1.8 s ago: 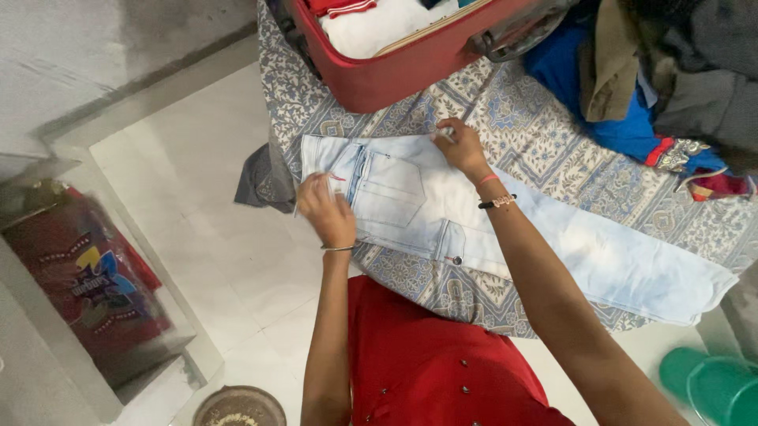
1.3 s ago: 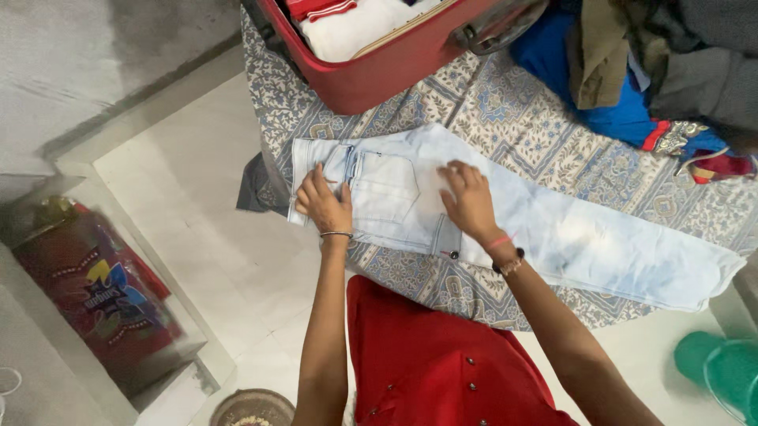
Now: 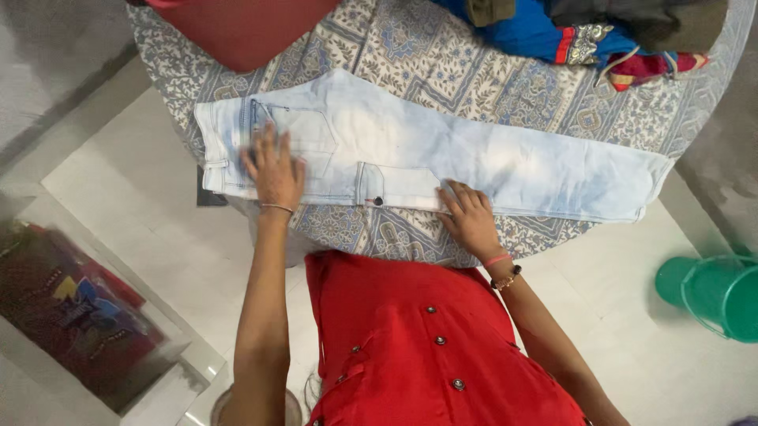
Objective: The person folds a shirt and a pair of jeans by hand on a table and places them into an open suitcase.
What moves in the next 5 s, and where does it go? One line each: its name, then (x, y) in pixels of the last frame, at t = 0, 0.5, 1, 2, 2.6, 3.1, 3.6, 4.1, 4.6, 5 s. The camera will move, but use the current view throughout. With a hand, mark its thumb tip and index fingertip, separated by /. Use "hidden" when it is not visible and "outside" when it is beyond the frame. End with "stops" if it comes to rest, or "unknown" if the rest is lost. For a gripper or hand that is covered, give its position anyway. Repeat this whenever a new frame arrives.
light blue jeans: (420, 154) (420, 154) (420, 154) (430, 158) (424, 163) (430, 169) (434, 160) stops
left hand: (303, 163)/(290, 133) (333, 205)/(362, 179) (385, 208)/(396, 177) (497, 211)/(503, 203) (547, 205)/(560, 182) (550, 209)/(562, 181) (547, 209)/(557, 177) (542, 204)/(544, 164) (483, 196)/(474, 158) (434, 213)/(438, 181)
right hand: (439, 216)/(440, 188) (469, 219)/(445, 197) (537, 212)/(532, 192) (631, 220)/(628, 212) (667, 190)/(676, 185) (671, 171)/(675, 180) (643, 170)/(685, 157) (647, 173)/(672, 158) (579, 183)/(596, 155) (504, 181)/(523, 150)

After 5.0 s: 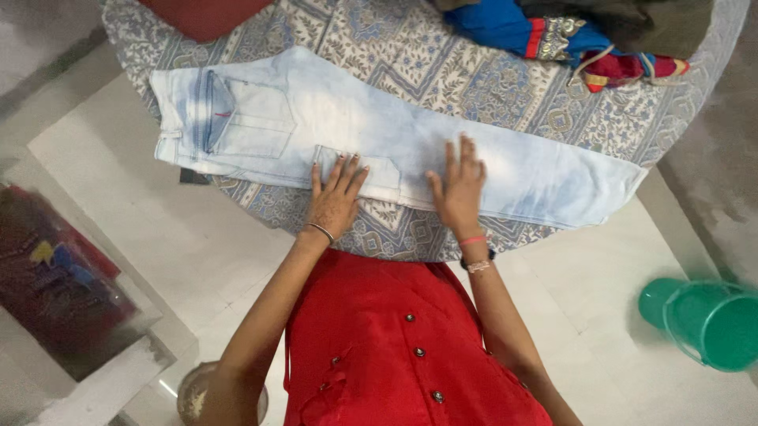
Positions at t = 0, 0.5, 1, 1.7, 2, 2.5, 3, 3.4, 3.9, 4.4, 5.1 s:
light blue jeans: (379, 140) (379, 140) (379, 140) (379, 140) (355, 148) (319, 139) (356, 152) (371, 158) (360, 158) stops
left hand: (360, 201)/(364, 166) (236, 190)/(247, 157) (199, 175)/(215, 147) (184, 182)/(175, 139) (190, 146)/(194, 132) (229, 126)/(207, 89) (229, 126)/(211, 91) (230, 126)/(212, 91) (231, 126)/(214, 90) (245, 135)/(227, 99) (319, 179)/(311, 145)
right hand: (429, 172)/(450, 142) (346, 209)/(343, 185) (283, 201)/(264, 179) (281, 200)/(263, 177) (280, 199)/(264, 175) (258, 183)/(256, 161) (280, 83)/(294, 78) (299, 72)/(303, 50) (248, 155)/(238, 119) (282, 172)/(286, 140) (372, 178)/(382, 147)

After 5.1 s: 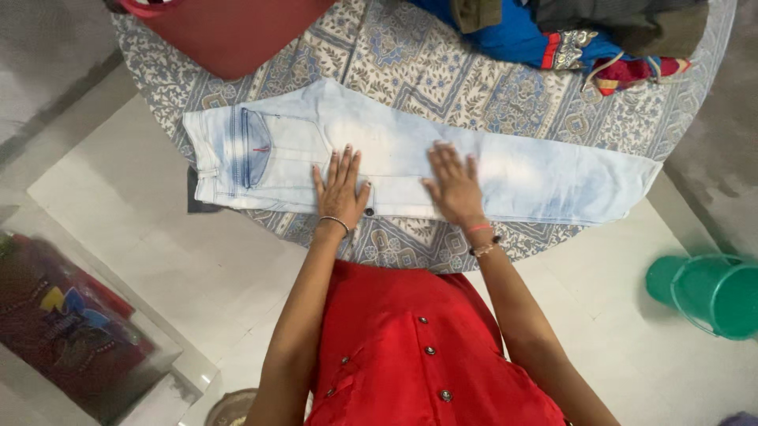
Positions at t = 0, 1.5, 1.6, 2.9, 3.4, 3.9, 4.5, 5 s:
light blue jeans: (405, 166) (405, 166) (405, 166) (420, 162) (410, 164) (418, 169) (433, 170) (433, 170)
left hand: (369, 187)/(359, 153) (395, 215)/(412, 188) (395, 213)/(411, 188) (497, 205)/(506, 173) (494, 213)/(503, 165) (501, 221)/(502, 161) (502, 221)/(498, 161) (514, 208)/(514, 169)
right hand: (423, 180)/(430, 149) (549, 227)/(531, 204) (551, 226)/(531, 203) (623, 215)/(618, 196) (637, 188)/(645, 182) (632, 188)/(635, 206) (636, 187)/(680, 185) (571, 189)/(594, 164)

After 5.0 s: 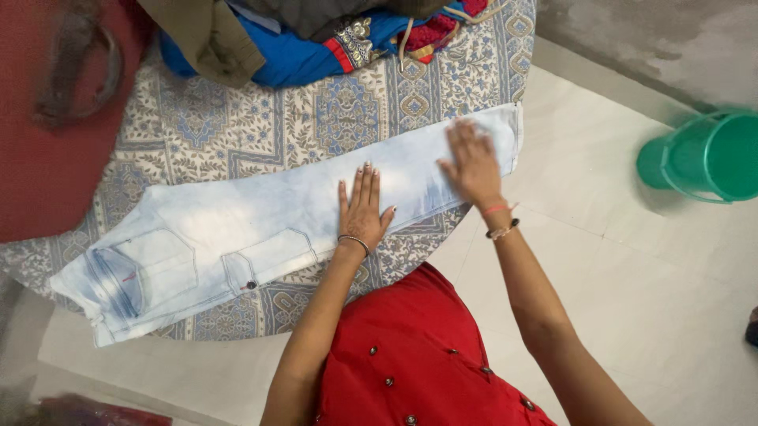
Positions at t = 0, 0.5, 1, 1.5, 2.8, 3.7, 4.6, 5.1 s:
light blue jeans: (287, 215) (287, 215) (289, 215) (286, 221) (239, 235) (205, 253) (186, 257) (162, 272)
left hand: (395, 206)/(375, 169) (421, 211)/(415, 174) (418, 212)/(412, 175) (396, 186)/(396, 162) (241, 247)/(232, 220) (206, 251)/(192, 224) (109, 300)/(92, 274) (196, 289)/(181, 270)
right hand: (438, 160)/(450, 125) (454, 159)/(462, 126) (504, 137)/(520, 128) (442, 153)/(448, 127) (372, 226)/(356, 212) (356, 245)/(341, 213) (269, 274)/(244, 269) (291, 266)/(266, 253)

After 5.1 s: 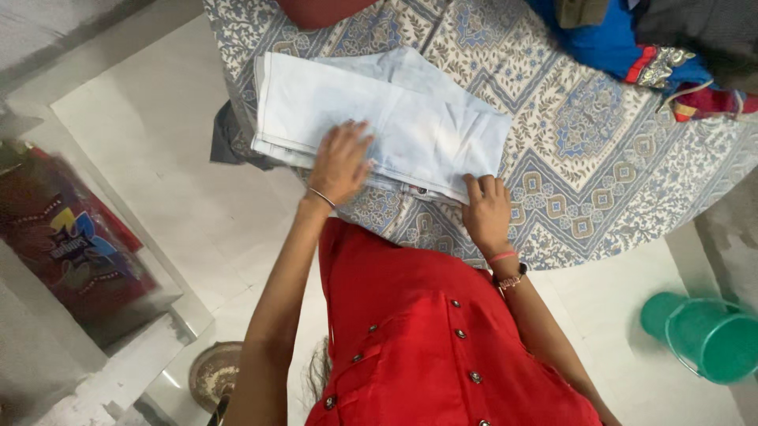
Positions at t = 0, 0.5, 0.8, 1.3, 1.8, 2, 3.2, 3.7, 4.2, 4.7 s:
left hand: (371, 160)/(373, 134) (390, 185)/(396, 149) (377, 177)/(383, 149) (298, 143)/(312, 118) (414, 157)/(414, 135) (434, 166)/(425, 130) (314, 143)/(268, 121) (283, 137)/(268, 139) (276, 137)/(247, 123) (331, 107)/(314, 70)
right hand: (472, 202)/(466, 176) (484, 208)/(482, 182) (462, 207)/(462, 185) (447, 198)/(434, 179) (494, 125)/(491, 110) (482, 105)/(488, 106) (395, 204)/(390, 167) (393, 198)/(384, 171) (391, 199)/(389, 171) (411, 118)/(413, 90)

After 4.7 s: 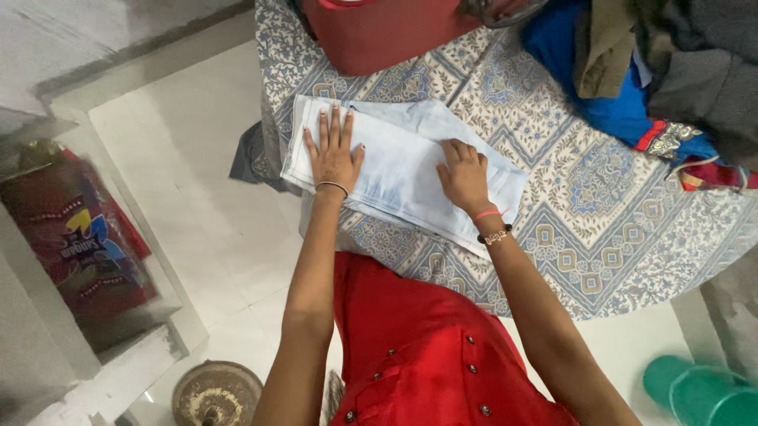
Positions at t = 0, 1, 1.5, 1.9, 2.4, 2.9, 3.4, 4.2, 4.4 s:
left hand: (361, 148)/(348, 114) (361, 148)/(344, 113) (358, 155)/(343, 118) (436, 214)/(426, 179) (465, 259)/(471, 206) (460, 258)/(473, 207) (455, 257)/(468, 202) (451, 226)/(453, 200) (444, 195)/(439, 175)
right hand: (437, 166)/(441, 141) (412, 132)/(415, 106) (466, 178)/(490, 150) (498, 213)/(524, 187) (489, 267)/(498, 239) (502, 268)/(506, 252) (497, 254)/(508, 235) (505, 238)/(518, 225) (507, 236)/(524, 221)

